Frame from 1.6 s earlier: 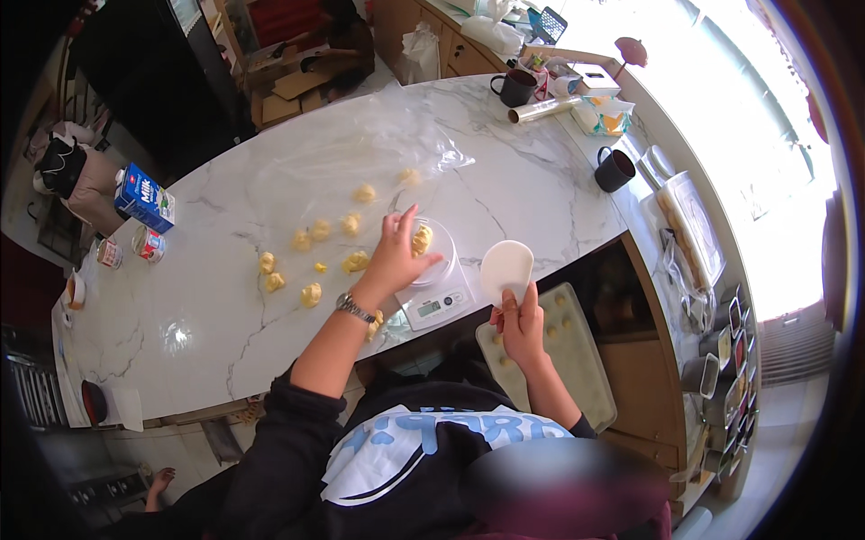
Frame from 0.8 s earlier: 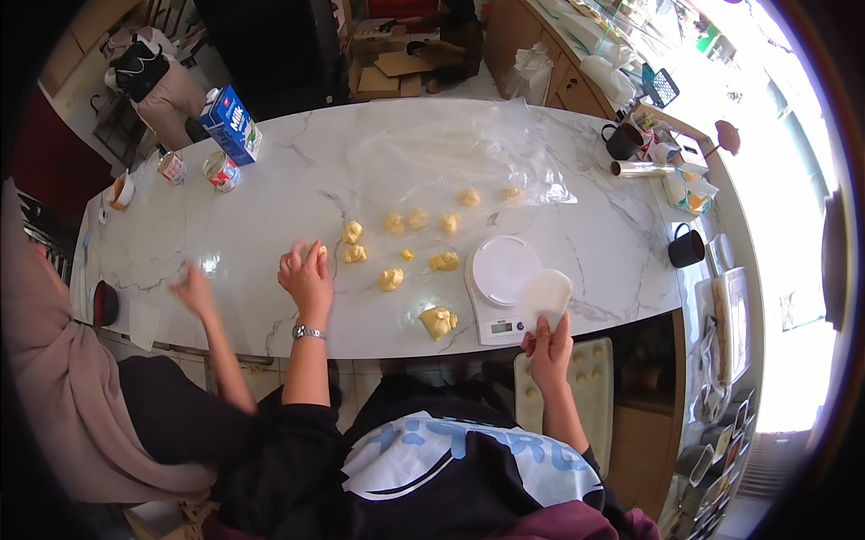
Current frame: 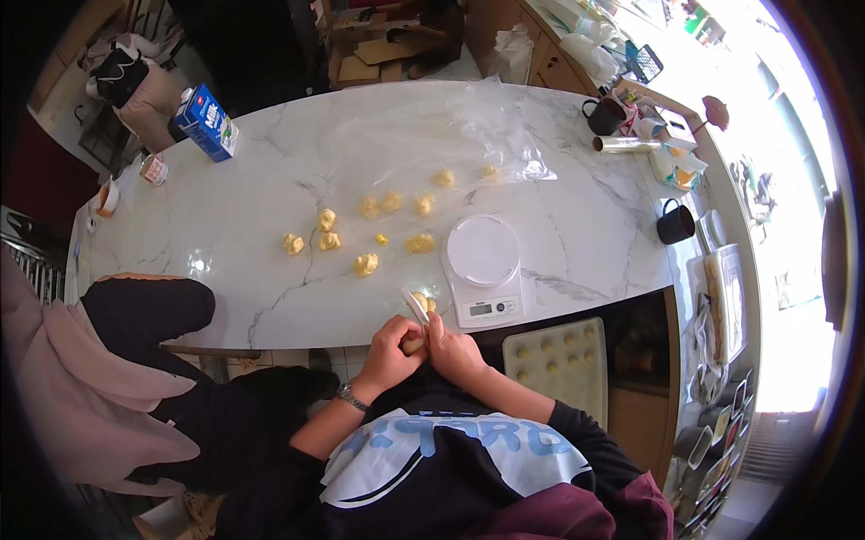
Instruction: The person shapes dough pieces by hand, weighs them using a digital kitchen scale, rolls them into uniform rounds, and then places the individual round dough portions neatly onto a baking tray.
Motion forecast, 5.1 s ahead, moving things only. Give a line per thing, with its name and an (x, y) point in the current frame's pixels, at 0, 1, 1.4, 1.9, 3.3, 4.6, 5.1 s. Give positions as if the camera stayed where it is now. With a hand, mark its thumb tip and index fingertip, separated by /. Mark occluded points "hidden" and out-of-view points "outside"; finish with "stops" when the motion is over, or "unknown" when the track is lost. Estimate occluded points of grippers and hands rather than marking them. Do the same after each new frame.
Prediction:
white plastic dough scraper: (416, 308) (563, 291) (552, 282) (409, 294) (532, 288) (518, 284) (394, 306)
yellow dough lump: (414, 343) (419, 310) (420, 302) (418, 306) hidden (418, 302) (419, 303)
left hand: (424, 341)/(419, 332) (411, 319)/(419, 302) (424, 322)/(413, 300) (410, 322)/(403, 314) (458, 240)/(467, 238) (404, 318)/(399, 307) (388, 325)/(384, 321)
right hand: (428, 338)/(432, 318) (557, 311)/(554, 313) (545, 304)/(543, 306) (417, 321)/(430, 311) (519, 314)/(528, 309) (510, 316)/(518, 309) (410, 334)/(418, 322)

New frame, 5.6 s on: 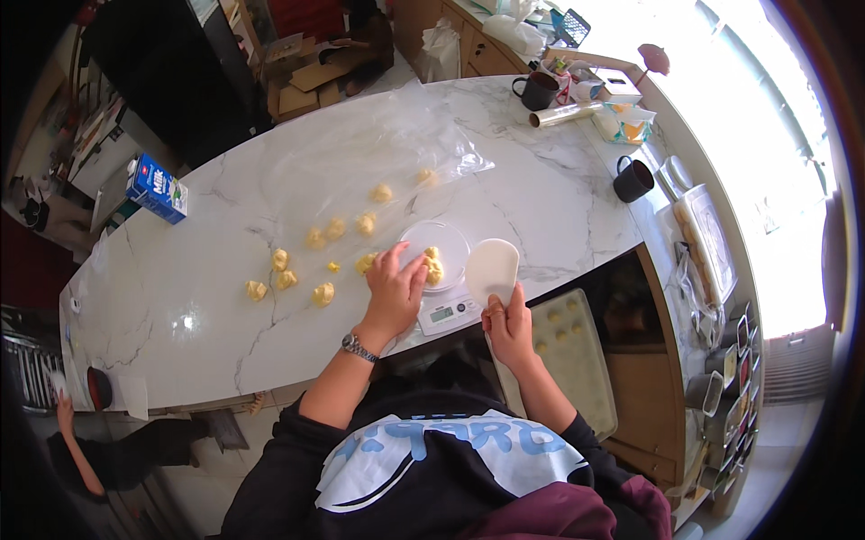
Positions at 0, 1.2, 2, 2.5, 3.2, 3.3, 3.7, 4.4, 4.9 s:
white plastic dough scraper: (491, 270) (514, 271) (360, 283) (474, 250) (499, 239) stops
white digital kitchen scale: (439, 275) (439, 275) (439, 275) (439, 275) (439, 275) (439, 275) (439, 275) (434, 270) (505, 224)
yellow dough lump: (380, 321) (380, 321) (385, 322) (441, 256) stops
yellow dough piece: (432, 266) (419, 261) (268, 316) stops
left hand: (419, 274)/(420, 259) (411, 260)/(412, 250) (395, 337)/(383, 309) (425, 279)/(417, 250) (331, 325)/(324, 315) stops
right hand: (493, 299)/(496, 293) (523, 299)/(525, 295) (433, 300)/(439, 295) (511, 267)/(512, 272) (463, 318)/(480, 292) (455, 329)/(470, 302) (459, 336)/(465, 307) (417, 313)/(436, 265) (442, 264)/(462, 224)

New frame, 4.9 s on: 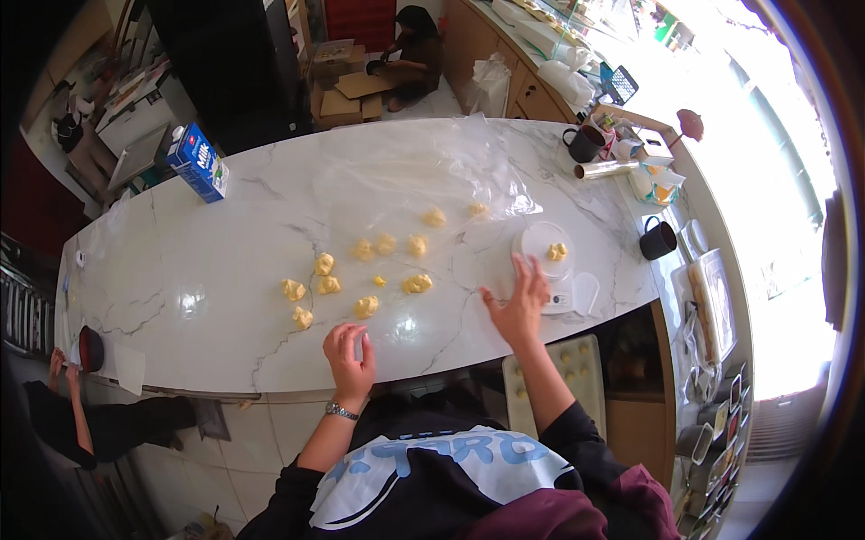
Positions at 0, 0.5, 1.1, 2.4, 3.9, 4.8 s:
yellow dough piece: (418, 283) (444, 343) hidden hidden (447, 351) hidden
left hand: (366, 339)/(364, 330) (270, 352)/(267, 345) (263, 349)/(260, 345) (262, 336)/(257, 335) (240, 333)/(237, 329) (218, 335)/(214, 330)
right hand: (482, 295)/(508, 260) (446, 334)/(451, 325) (427, 313)/(433, 310) (461, 310)/(469, 309) (443, 363)/(445, 333) (543, 393)/(551, 391)

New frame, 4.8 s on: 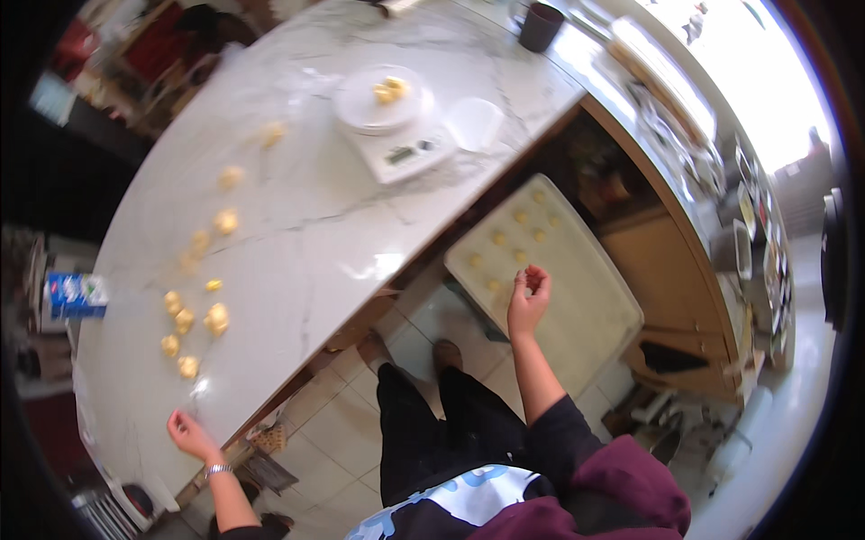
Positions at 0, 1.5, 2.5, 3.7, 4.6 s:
yellow dough piece: (216, 319) hidden (298, 280) (337, 347) hidden
left hand: (179, 409)/(175, 407) (192, 396)/(189, 396) (193, 399)/(189, 398) (183, 402)/(179, 399) (178, 408)/(174, 406)
right hand: (517, 278)/(526, 272) (322, 237)/(322, 231) (320, 277)/(299, 254) (350, 351)/(334, 315) (529, 260)/(534, 249)

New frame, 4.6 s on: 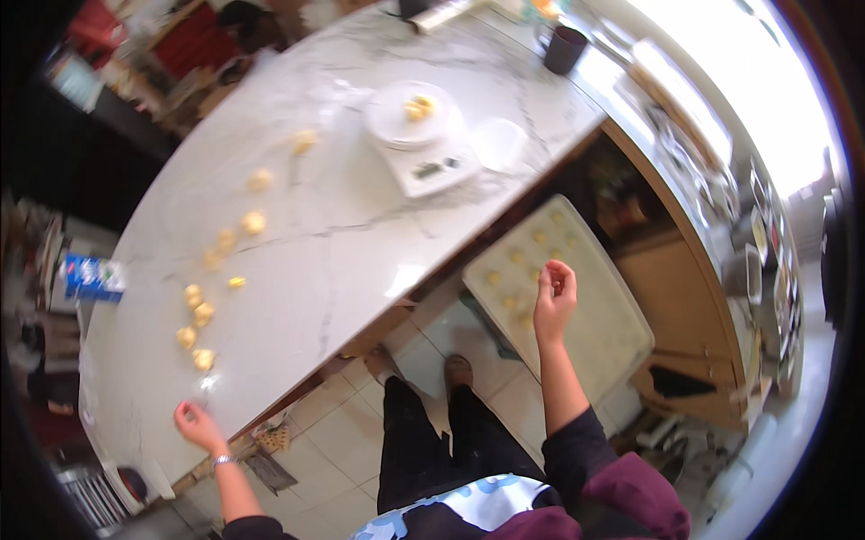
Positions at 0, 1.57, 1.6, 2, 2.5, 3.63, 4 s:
clear plastic sheet: (264, 148) (264, 148) (264, 148) (341, 149) (332, 169) (361, 189) (363, 198)
yellow dough piece: (304, 140) (349, 267) (350, 268) (380, 262) (373, 298) hidden hidden
left hand: (187, 405)/(183, 403) (210, 393)/(206, 392) (211, 393)/(207, 391) (201, 368)/(191, 363) (247, 200)/(213, 208) (259, 79)/(282, 82) (290, 133)/(267, 128)
right hand: (540, 277)/(546, 267) (353, 280)/(344, 253) (354, 281)/(345, 254) (383, 261)/(382, 234) (363, 270)/(367, 266) (417, 285)/(424, 270) (406, 281)/(410, 271)

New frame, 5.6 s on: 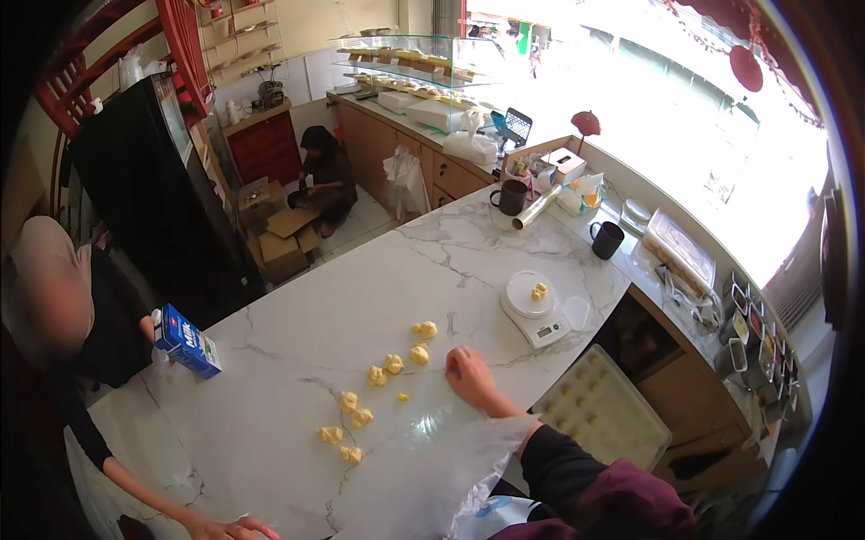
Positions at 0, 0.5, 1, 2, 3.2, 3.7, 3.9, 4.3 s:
clear plastic sheet: (432, 482) (472, 520) (550, 502) (455, 494) (385, 516) (449, 492) (441, 498) (418, 510)
left hand: outside outside (506, 533)/(510, 519) (389, 513)/(396, 503) outside/(312, 523) (366, 519)/(374, 516) (380, 513)/(386, 509) (389, 507)/(393, 503)
right hand: (447, 378)/(451, 372) (442, 411)/(444, 406) (473, 400)/(473, 394) (443, 380)/(443, 372) (597, 410)/(605, 402) (440, 352)/(430, 339) (422, 328)/(414, 325) (464, 368)/(468, 361)

